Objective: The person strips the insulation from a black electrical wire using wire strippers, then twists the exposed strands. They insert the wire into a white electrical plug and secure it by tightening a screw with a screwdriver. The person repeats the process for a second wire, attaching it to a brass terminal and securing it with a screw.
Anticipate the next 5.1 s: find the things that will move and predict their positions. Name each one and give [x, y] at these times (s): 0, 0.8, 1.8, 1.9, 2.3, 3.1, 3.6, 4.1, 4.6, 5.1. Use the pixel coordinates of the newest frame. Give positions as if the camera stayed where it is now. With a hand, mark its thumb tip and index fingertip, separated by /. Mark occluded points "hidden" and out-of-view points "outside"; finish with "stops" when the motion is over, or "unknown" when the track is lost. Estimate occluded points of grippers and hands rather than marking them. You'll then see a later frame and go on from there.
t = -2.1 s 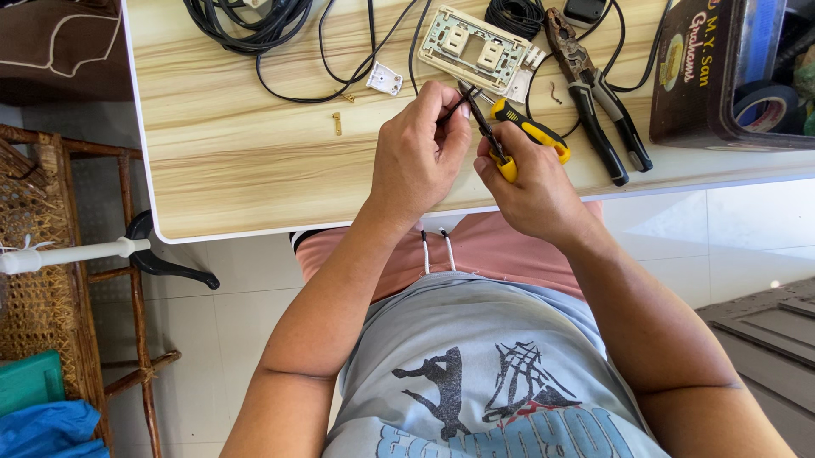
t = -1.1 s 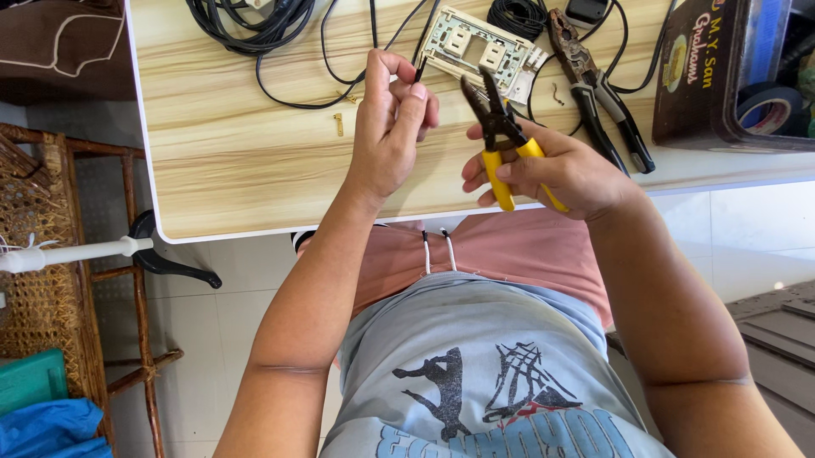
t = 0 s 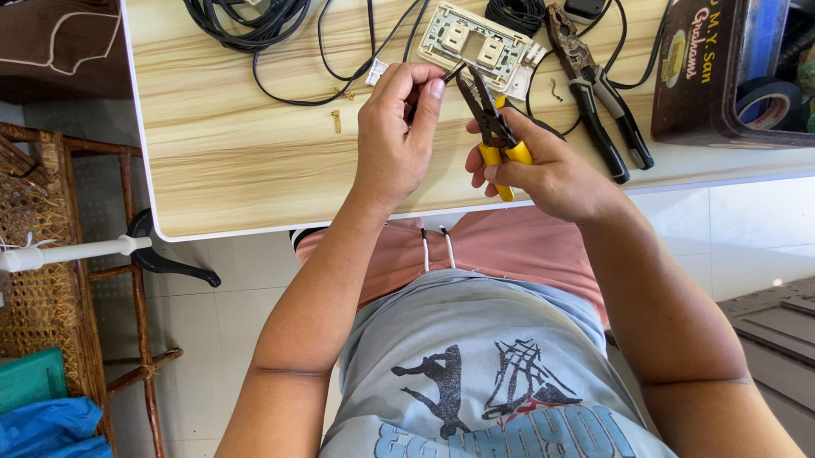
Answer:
yellow-handled wire stripper: [495, 134] [493, 134] [495, 130] [496, 130] [498, 130] [497, 132] [498, 131] [500, 129] [493, 134] [512, 121]
black electrical wire: [443, 79] [426, 92] [436, 99] [437, 99] [436, 99] [435, 95] [435, 95] [437, 95] [445, 103] [423, 97]
left hand: [440, 80]/[443, 81] [441, 86]/[442, 77] [453, 92]/[450, 91] [453, 92]/[449, 93] [454, 90]/[449, 93] [452, 87]/[451, 87] [455, 85]/[453, 87] [456, 84]/[454, 85] [460, 95]/[454, 92] [438, 105]/[429, 81]
right hand: [492, 173]/[469, 125] [495, 171]/[468, 138] [487, 166]/[475, 128] [483, 162]/[476, 128] [483, 157]/[482, 130] [487, 169]/[470, 134] [484, 166]/[470, 133] [477, 156]/[479, 135] [476, 152]/[490, 117] [513, 163]/[509, 72]

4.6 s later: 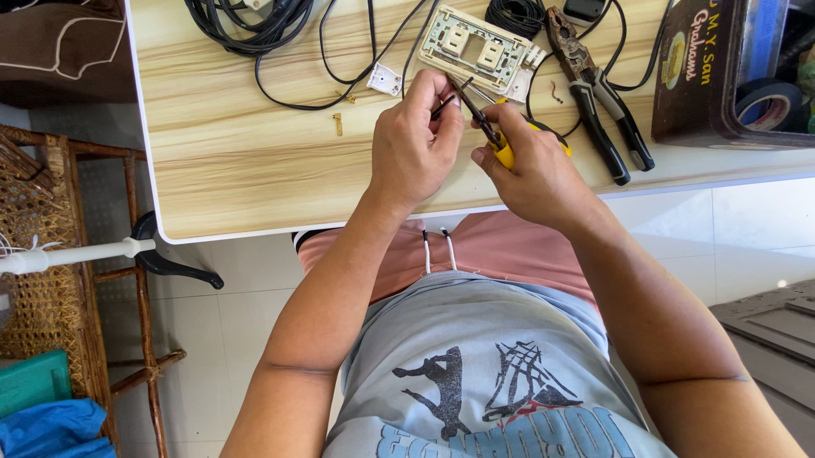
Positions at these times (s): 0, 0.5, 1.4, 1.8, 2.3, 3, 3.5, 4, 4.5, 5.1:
yellow-handled wire stripper: [492, 135] [510, 122] [438, 181] [429, 168] stops
black electrical wire: [443, 104] [421, 98] [351, 76] [359, 83] [375, 103] [374, 110] [381, 111] stops
left hand: [458, 96]/[452, 93] [437, 106]/[427, 82] [349, 84]/[351, 79] [358, 92]/[362, 89] [376, 102]/[382, 107] [393, 110]/[388, 107] [397, 109]/[398, 105] [396, 109]/[397, 112] stops
right hand: [474, 153]/[488, 118] [511, 163]/[506, 73] [437, 208]/[420, 157] [415, 199]/[402, 151] [406, 105]/[397, 94] [406, 102]/[413, 101] [406, 101]/[417, 107] [410, 95]/[411, 88] [410, 104]/[417, 109] [410, 113]/[402, 105]

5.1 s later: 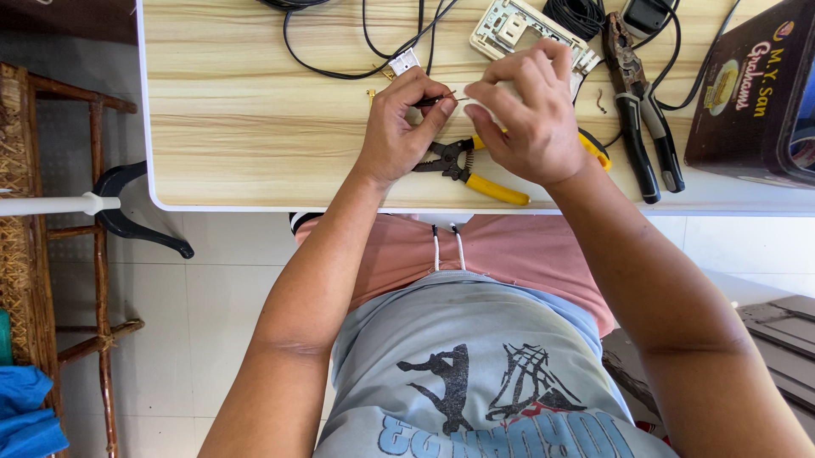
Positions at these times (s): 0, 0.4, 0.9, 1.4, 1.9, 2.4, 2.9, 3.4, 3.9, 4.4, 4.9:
black electrical wire: [433, 100] [437, 100] [498, 47] [482, 127] [489, 121] [511, 127] [515, 123] [512, 118] [503, 128] stops
left hand: [454, 102]/[452, 102] [454, 103]/[452, 98] [524, 54]/[519, 46] [472, 123]/[466, 122] [452, 130]/[449, 115] [495, 119]/[486, 124] [495, 125]/[490, 122] [454, 111]/[462, 124] [468, 135]/[472, 143] [480, 138]/[474, 133] [485, 140]/[479, 134]
right hand: [475, 104]/[473, 95] [466, 102]/[472, 99] [549, 23]/[553, 23] [489, 135]/[487, 130] [481, 133]/[482, 131] [514, 119]/[509, 129] [509, 124]/[506, 121] [502, 119]/[506, 118] [497, 134]/[501, 128] [501, 128]/[506, 127] [502, 126]/[509, 138]

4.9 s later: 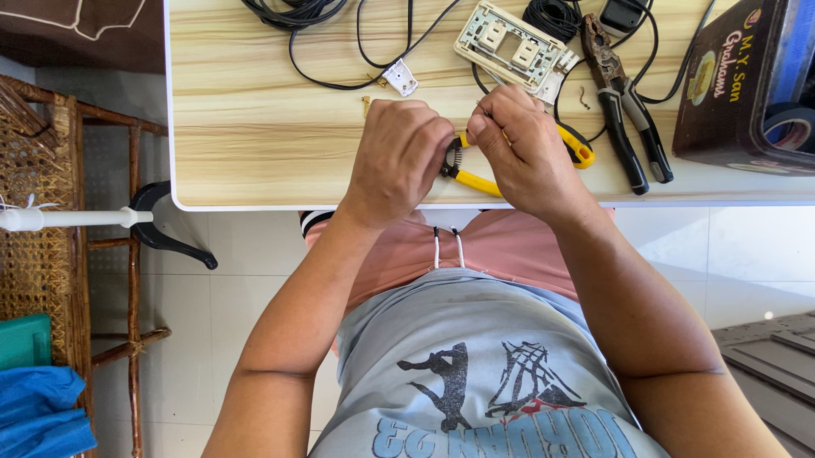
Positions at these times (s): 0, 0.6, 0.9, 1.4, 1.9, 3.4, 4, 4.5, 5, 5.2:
black electrical wire: [474, 125] [466, 130] [463, 133] [461, 136] [456, 137] [453, 141] stops
left hand: [455, 134]/[447, 128] [442, 126]/[442, 143] [440, 128]/[444, 146] [441, 132]/[447, 148] [458, 137]/[442, 131] [443, 140]/[438, 147] [412, 118]/[425, 144] [434, 132]/[440, 163] [442, 142]/[439, 154] [442, 143]/[431, 142]
right hand: [471, 120]/[480, 132] [463, 137]/[466, 126] [462, 139]/[463, 129] [464, 139]/[460, 132] [456, 138]/[458, 132] [456, 135]/[462, 137] [456, 132]/[461, 131] [451, 145]/[456, 137] stops

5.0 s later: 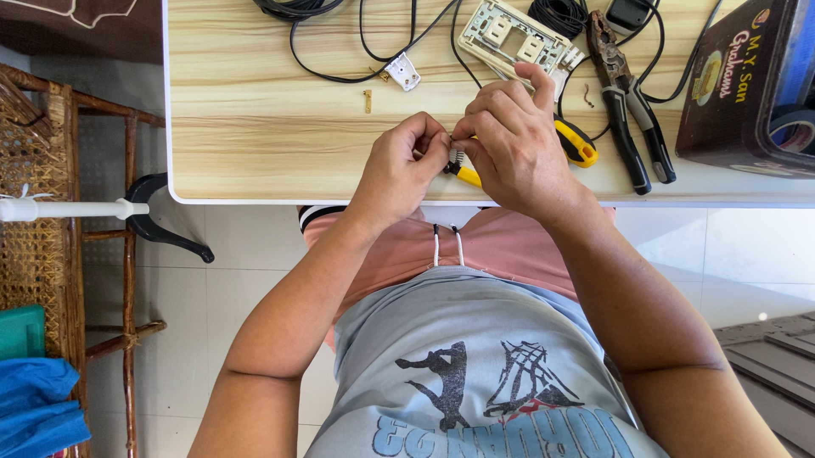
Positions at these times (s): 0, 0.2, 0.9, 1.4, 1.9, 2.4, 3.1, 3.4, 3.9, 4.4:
left hand: [448, 138]/[444, 150] [447, 139]/[437, 138] [427, 130]/[426, 128] [438, 133]/[445, 158] [445, 140]/[440, 148] [451, 150]/[441, 145] [433, 130]/[443, 156] [444, 139]/[447, 157] [445, 138]/[438, 146] [449, 154]/[444, 147]
right hand: [459, 140]/[463, 133] [457, 139]/[461, 133] [456, 134]/[465, 134] [454, 143]/[460, 133] [456, 141]/[461, 133] [459, 135]/[473, 140] [454, 146]/[462, 136] [452, 146]/[457, 137] [452, 135]/[462, 136] [457, 134]/[467, 151]

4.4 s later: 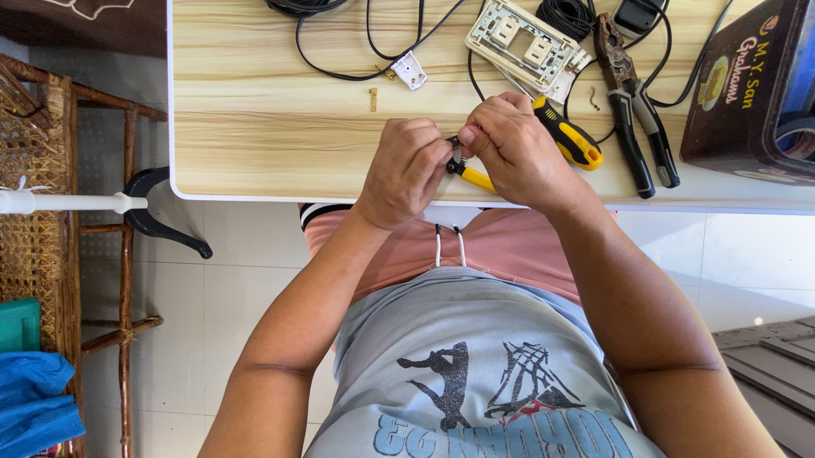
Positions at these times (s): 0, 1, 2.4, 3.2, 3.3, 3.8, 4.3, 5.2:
left hand: [454, 153]/[450, 145] [445, 137]/[446, 148] [436, 131]/[438, 149] [447, 145]/[439, 148] [446, 147]/[441, 145] [436, 148]/[429, 145] [434, 131]/[427, 126] [455, 145]/[449, 143]
right hand: [463, 132]/[472, 151] [458, 150]/[464, 136] [454, 148]/[464, 140] [455, 147]/[461, 141] [456, 146]/[463, 140] [459, 161]/[462, 130] [459, 150]/[460, 136] [473, 138]/[472, 145]

